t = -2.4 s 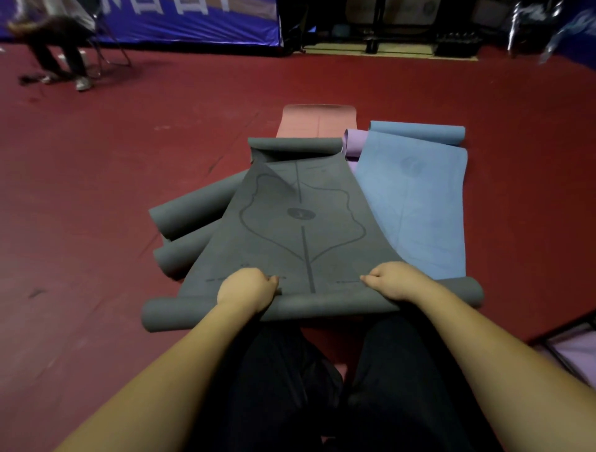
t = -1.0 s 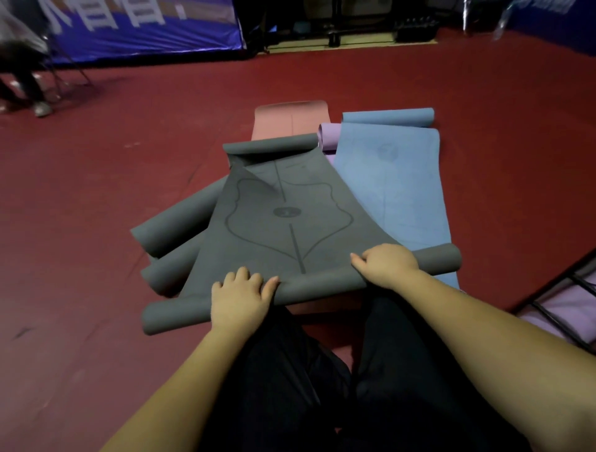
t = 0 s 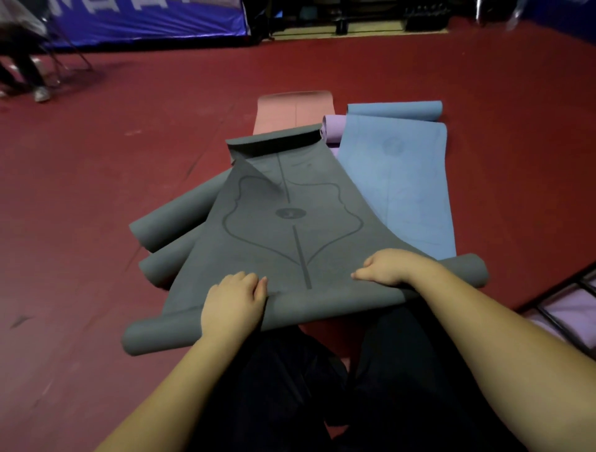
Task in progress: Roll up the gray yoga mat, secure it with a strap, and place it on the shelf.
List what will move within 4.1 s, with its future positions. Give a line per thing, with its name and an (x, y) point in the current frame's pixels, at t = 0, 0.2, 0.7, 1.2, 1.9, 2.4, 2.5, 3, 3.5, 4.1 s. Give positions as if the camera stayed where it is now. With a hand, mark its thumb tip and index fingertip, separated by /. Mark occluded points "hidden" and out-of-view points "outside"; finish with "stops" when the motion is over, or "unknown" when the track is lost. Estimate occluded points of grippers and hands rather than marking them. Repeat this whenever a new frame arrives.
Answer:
gray yoga mat with line markings: (300, 263) (302, 262) (298, 255) (299, 253) (306, 266) (304, 262) (305, 261) (306, 259) (305, 258) (308, 274)
left hand: (264, 279)/(250, 300) (274, 302)/(255, 317) (264, 263)/(253, 286) (268, 282)/(251, 298) (264, 274)/(254, 300) (269, 270)/(259, 285) (272, 271)/(262, 284) (264, 276)/(254, 294) (261, 256)/(253, 275) (261, 268)/(253, 281)
right hand: (353, 273)/(366, 277) (355, 274)/(369, 278) (356, 262)/(374, 270) (349, 251)/(365, 264) (360, 265)/(375, 267) (357, 260)/(379, 275) (354, 271)/(376, 280) (349, 252)/(368, 262) (348, 248)/(368, 254) (355, 250)/(367, 261)

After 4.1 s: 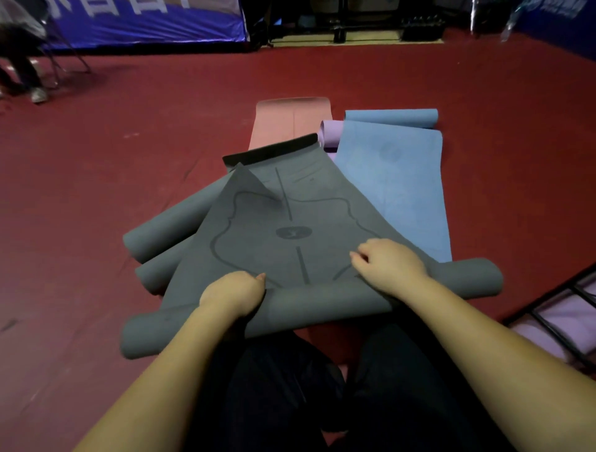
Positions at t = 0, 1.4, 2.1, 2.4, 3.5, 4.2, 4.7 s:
left hand: (259, 271)/(250, 284) (271, 268)/(253, 295) (273, 269)/(257, 273) (259, 249)/(249, 272) (274, 264)/(254, 275) (275, 275)/(256, 289) (280, 256)/(262, 280)
right hand: (352, 254)/(365, 265) (341, 257)/(351, 259) (340, 275)/(364, 284) (335, 256)/(355, 266) (341, 264)/(356, 274) (332, 250)/(351, 260) (336, 250)/(348, 255)

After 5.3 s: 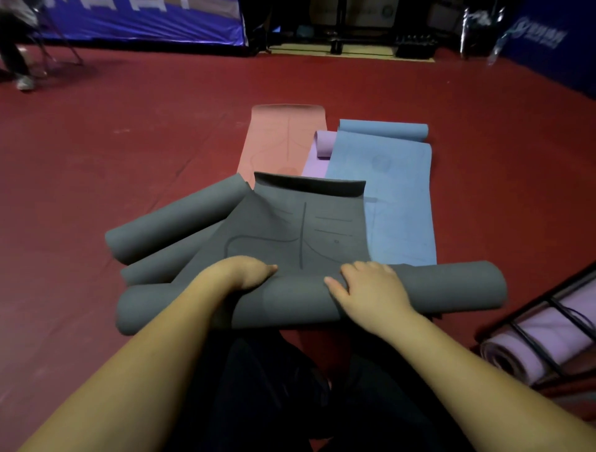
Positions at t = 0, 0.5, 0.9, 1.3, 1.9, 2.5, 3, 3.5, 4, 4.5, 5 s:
gray yoga mat with line markings: (304, 284) (305, 278) (311, 275) (317, 300) (310, 287) (313, 277) (325, 296) (316, 288) (315, 281) (324, 276) (351, 299)
left hand: (276, 263)/(260, 267) (268, 263)/(252, 282) (274, 253)/(259, 274) (280, 270)/(259, 288) (280, 258)/(266, 265) (270, 260)/(253, 279) (275, 265)/(260, 284) (275, 258)/(260, 261) (269, 238)/(257, 255) (271, 312)/(271, 255) (300, 340)/(304, 275)
right hand: (327, 278)/(347, 282) (319, 257)/(342, 268) (323, 252)/(339, 257) (330, 276)/(337, 285) (322, 270)/(346, 276) (316, 250)/(332, 254) (328, 268)/(335, 275) (327, 263)/(342, 272) (318, 255)/(340, 264) (320, 248)/(339, 254) (354, 267)/(364, 280)

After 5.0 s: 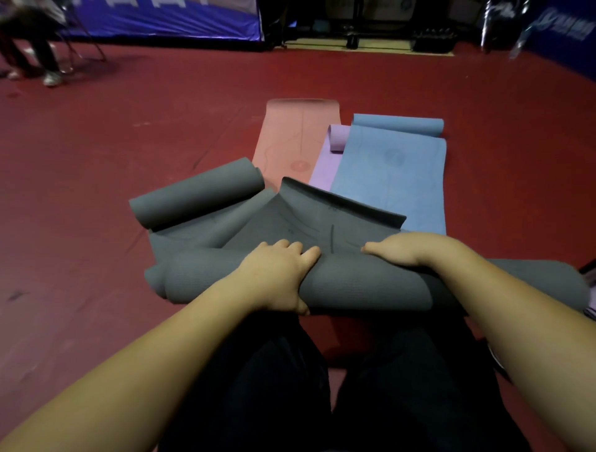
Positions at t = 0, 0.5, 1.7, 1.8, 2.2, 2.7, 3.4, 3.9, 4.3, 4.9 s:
gray yoga mat with line markings: (359, 275) (372, 264) (379, 268) (382, 270) (373, 257) (376, 254) (386, 277) (379, 263) (380, 257) (382, 258)
left hand: (310, 308)/(314, 252) (327, 289)/(335, 255) (332, 296)/(330, 241) (333, 298)/(331, 247) (331, 264)/(334, 245) (313, 295)/(318, 232) (325, 305)/(334, 241) (324, 271)/(333, 249) (329, 264)/(317, 233) (314, 282)/(323, 224)
right hand: (362, 246)/(371, 260) (372, 234)/(398, 254) (371, 237)/(378, 249) (374, 236)/(384, 246) (371, 231)/(390, 243) (363, 223)/(381, 234) (372, 239)/(378, 248) (369, 229)/(384, 245) (364, 223)/(378, 234) (364, 224)/(376, 232)

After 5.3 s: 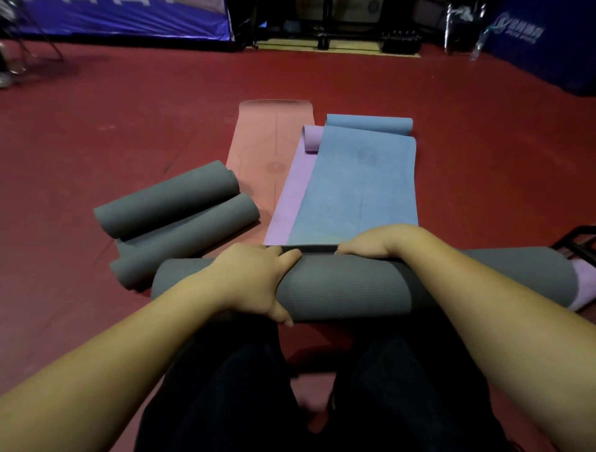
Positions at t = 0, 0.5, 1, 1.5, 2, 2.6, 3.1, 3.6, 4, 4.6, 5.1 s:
gray yoga mat with line markings: (359, 283) (340, 265) (344, 260) (348, 255) (351, 280) (336, 262) (338, 256) (338, 253) (337, 253) (331, 256) (336, 252)
left hand: (292, 322)/(296, 256) (287, 279)/(295, 256) (298, 280)/(288, 236) (285, 289)/(294, 223) (284, 321)/(292, 248) (277, 278)/(292, 253) (285, 255)/(275, 233) (272, 279)/(278, 221) (267, 290)/(273, 229) (268, 293)/(276, 233) (279, 278)/(277, 235)
right hand: (336, 253)/(345, 266) (341, 230)/(355, 242) (339, 223)/(353, 233) (335, 224)/(343, 233) (336, 244)/(347, 258) (328, 226)/(344, 238) (328, 220)/(341, 227) (323, 224)/(332, 237) (326, 221)/(334, 237) (318, 223)/(327, 233) (321, 218)/(333, 227)

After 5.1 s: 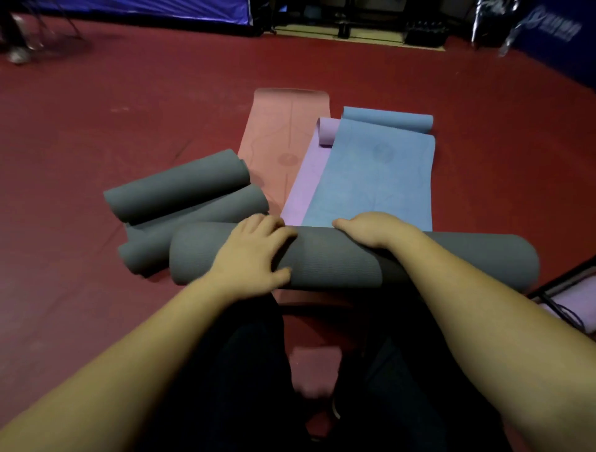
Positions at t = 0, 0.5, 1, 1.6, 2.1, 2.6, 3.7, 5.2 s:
gray yoga mat with line markings: (350, 257) (345, 254) (350, 277) (347, 268) (350, 262) (352, 260) (359, 272) (370, 274)
left hand: (289, 282)/(289, 236) (271, 290)/(288, 235) (274, 333)/(280, 256) (286, 304)/(294, 232) (292, 283)/(293, 233) (278, 312)/(280, 243) (292, 303)/(297, 230) (283, 323)/(294, 245)
right hand: (336, 220)/(348, 230) (327, 220)/(337, 237) (326, 243)/(333, 262) (321, 230)/(338, 240) (320, 221)/(339, 235) (316, 218)/(332, 225) (324, 244)/(339, 237) (327, 228)/(331, 250)

